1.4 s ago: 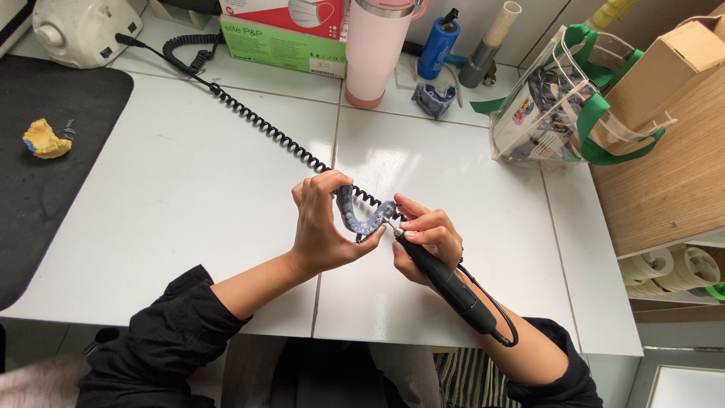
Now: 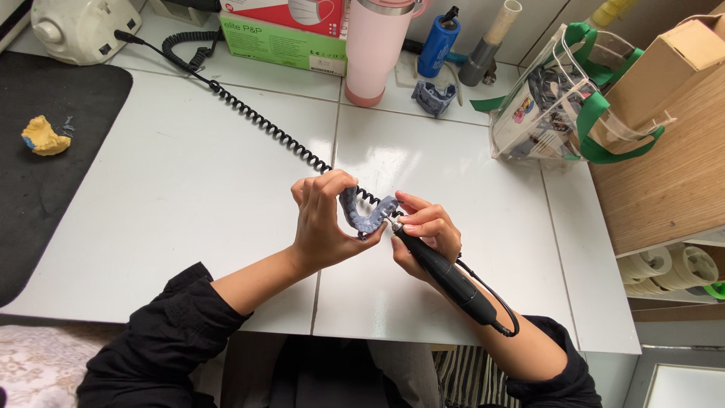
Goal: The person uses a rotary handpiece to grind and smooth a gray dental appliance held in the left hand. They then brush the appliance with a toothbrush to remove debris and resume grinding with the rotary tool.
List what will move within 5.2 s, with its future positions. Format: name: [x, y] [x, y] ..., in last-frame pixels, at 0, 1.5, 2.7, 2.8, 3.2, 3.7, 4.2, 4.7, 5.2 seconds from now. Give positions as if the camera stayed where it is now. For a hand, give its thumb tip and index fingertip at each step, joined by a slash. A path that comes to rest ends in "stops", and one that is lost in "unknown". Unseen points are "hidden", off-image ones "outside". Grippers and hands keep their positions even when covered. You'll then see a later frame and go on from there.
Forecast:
gray U-shaped dental appliance: [365, 219] [363, 220] [362, 220] [362, 221] [362, 221] [363, 221] [362, 220] [363, 203] [362, 206]
left hand: [384, 225]/[353, 183] [381, 228]/[350, 183] [381, 227]/[349, 182] [381, 227]/[350, 182] [381, 226]/[350, 184] [382, 228]/[351, 185] [380, 228]/[349, 179] [379, 218]/[357, 168] [377, 218]/[355, 172]

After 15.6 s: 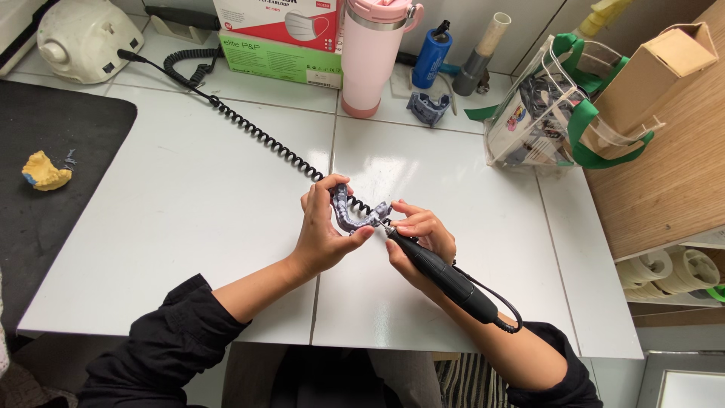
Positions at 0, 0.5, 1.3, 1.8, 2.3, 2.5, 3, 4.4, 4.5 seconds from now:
left hand: [374, 231]/[346, 181] [373, 232]/[346, 182] [377, 236]/[346, 182] [380, 244]/[346, 186] [379, 244]/[340, 176] [379, 243]/[339, 173] [381, 245]/[342, 178] [362, 225]/[358, 192] [361, 223]/[358, 195]

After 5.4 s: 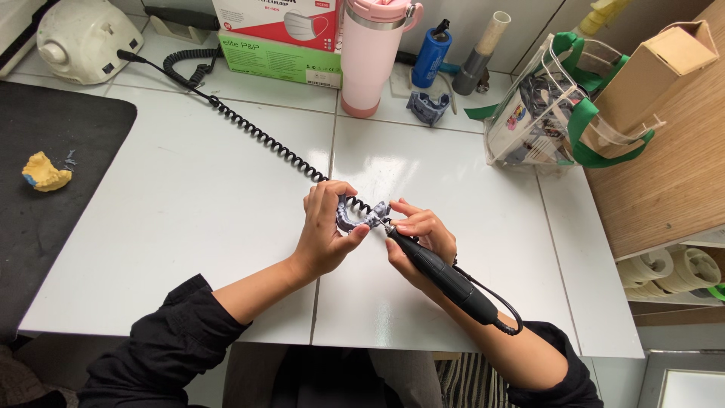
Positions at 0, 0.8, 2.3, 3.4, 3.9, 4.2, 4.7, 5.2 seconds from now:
gray U-shaped dental appliance: [361, 221] [361, 219] [362, 222] [356, 205] [364, 225] stops
black rotary handpiece: [443, 277] [443, 276] [445, 274] [460, 248] [452, 270] stops
left hand: [369, 229]/[352, 195] [373, 231]/[352, 193] [373, 232]/[353, 195] [374, 219]/[328, 153] [384, 238]/[357, 189] [378, 237]/[353, 189] stops
right hand: [388, 239]/[401, 230] [388, 239]/[401, 230] [391, 235]/[403, 227] [411, 217]/[417, 211] [397, 239]/[407, 230] stops

